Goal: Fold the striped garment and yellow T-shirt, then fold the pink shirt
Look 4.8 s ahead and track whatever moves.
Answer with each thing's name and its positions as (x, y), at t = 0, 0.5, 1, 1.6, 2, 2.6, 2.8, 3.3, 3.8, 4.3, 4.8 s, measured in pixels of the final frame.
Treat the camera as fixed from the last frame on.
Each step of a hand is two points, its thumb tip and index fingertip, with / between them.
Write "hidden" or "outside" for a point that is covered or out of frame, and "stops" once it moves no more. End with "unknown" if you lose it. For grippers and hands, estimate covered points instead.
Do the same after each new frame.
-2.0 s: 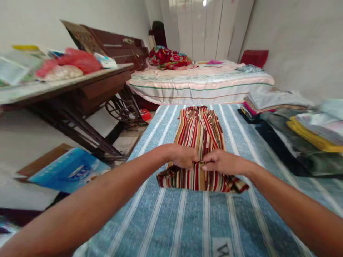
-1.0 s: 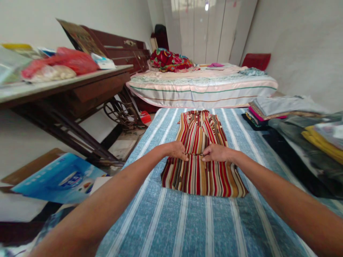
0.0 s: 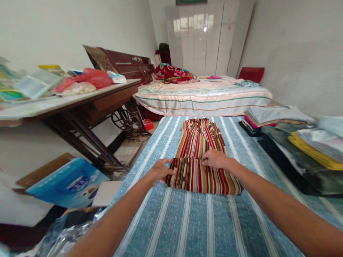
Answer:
red, tan and white striped garment: (199, 156) (199, 155) (201, 154) (200, 152) (201, 148) (210, 210) (210, 210) (210, 176) (204, 167) stops
left hand: (176, 172)/(173, 162) (170, 175)/(164, 161) (187, 196)/(198, 179) (187, 182)/(195, 176) (186, 171)/(193, 171) outside outside (193, 180)/(197, 185) (188, 165)/(194, 166) (192, 157)/(196, 158) (193, 158)/(196, 159)
right hand: (203, 163)/(206, 165) (203, 163)/(205, 160) (214, 195)/(205, 178) (220, 183)/(208, 177) (224, 175)/(214, 172) outside outside (245, 183)/(234, 184) (222, 166)/(215, 163) (224, 160)/(217, 158) (222, 161)/(216, 159)

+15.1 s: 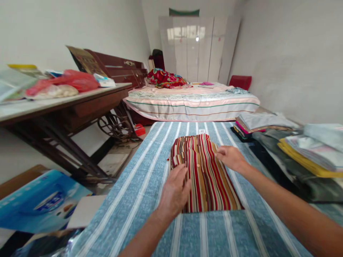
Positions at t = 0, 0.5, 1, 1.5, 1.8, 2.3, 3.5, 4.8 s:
red, tan and white striped garment: (199, 171) (200, 172) (200, 172) (200, 173) (200, 172) (199, 172) (201, 179) (198, 176)
left hand: (187, 181)/(189, 169) (177, 184)/(177, 184) (181, 184)/(181, 182) (187, 181)/(184, 181) (184, 183)/(181, 180) (185, 185)/(184, 179) (183, 202)/(182, 193) (173, 185)/(170, 186)
right hand: (216, 155)/(217, 158) (227, 182)/(231, 188) (225, 182)/(230, 184) (225, 180)/(223, 178) (222, 180)/(217, 179) (221, 180)/(217, 175) (226, 197)/(222, 188) (226, 188)/(219, 183)

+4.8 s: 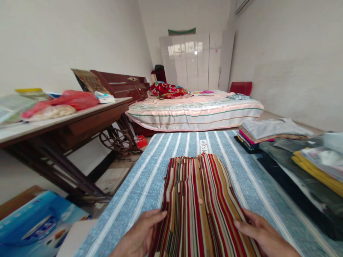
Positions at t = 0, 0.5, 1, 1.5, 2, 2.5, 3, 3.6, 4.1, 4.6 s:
red, tan and white striped garment: (199, 203) (199, 203) (200, 200) (201, 193) (199, 192) (199, 193) (198, 193) (201, 196) (200, 206) (200, 206)
right hand: (235, 221)/(226, 210) (240, 225)/(228, 210) (239, 207)/(237, 202) (211, 156)/(215, 160) (199, 161)/(201, 162) (196, 162)/(197, 165) (182, 166)/(185, 167) (186, 170)/(183, 171) (214, 178)/(208, 174) (214, 216)/(209, 193)

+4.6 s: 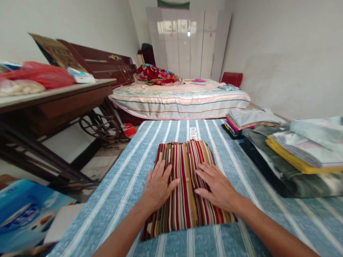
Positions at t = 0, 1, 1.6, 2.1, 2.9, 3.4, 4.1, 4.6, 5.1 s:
left hand: (177, 180)/(171, 167) (203, 188)/(198, 169) unknown
right hand: (198, 189)/(195, 173) (202, 146)/(203, 147) (204, 147)/(202, 145) (203, 147)/(205, 142) (210, 167)/(214, 160) (211, 172)/(215, 166) (233, 211)/(237, 218) (232, 221)/(234, 219) (231, 215)/(237, 223)

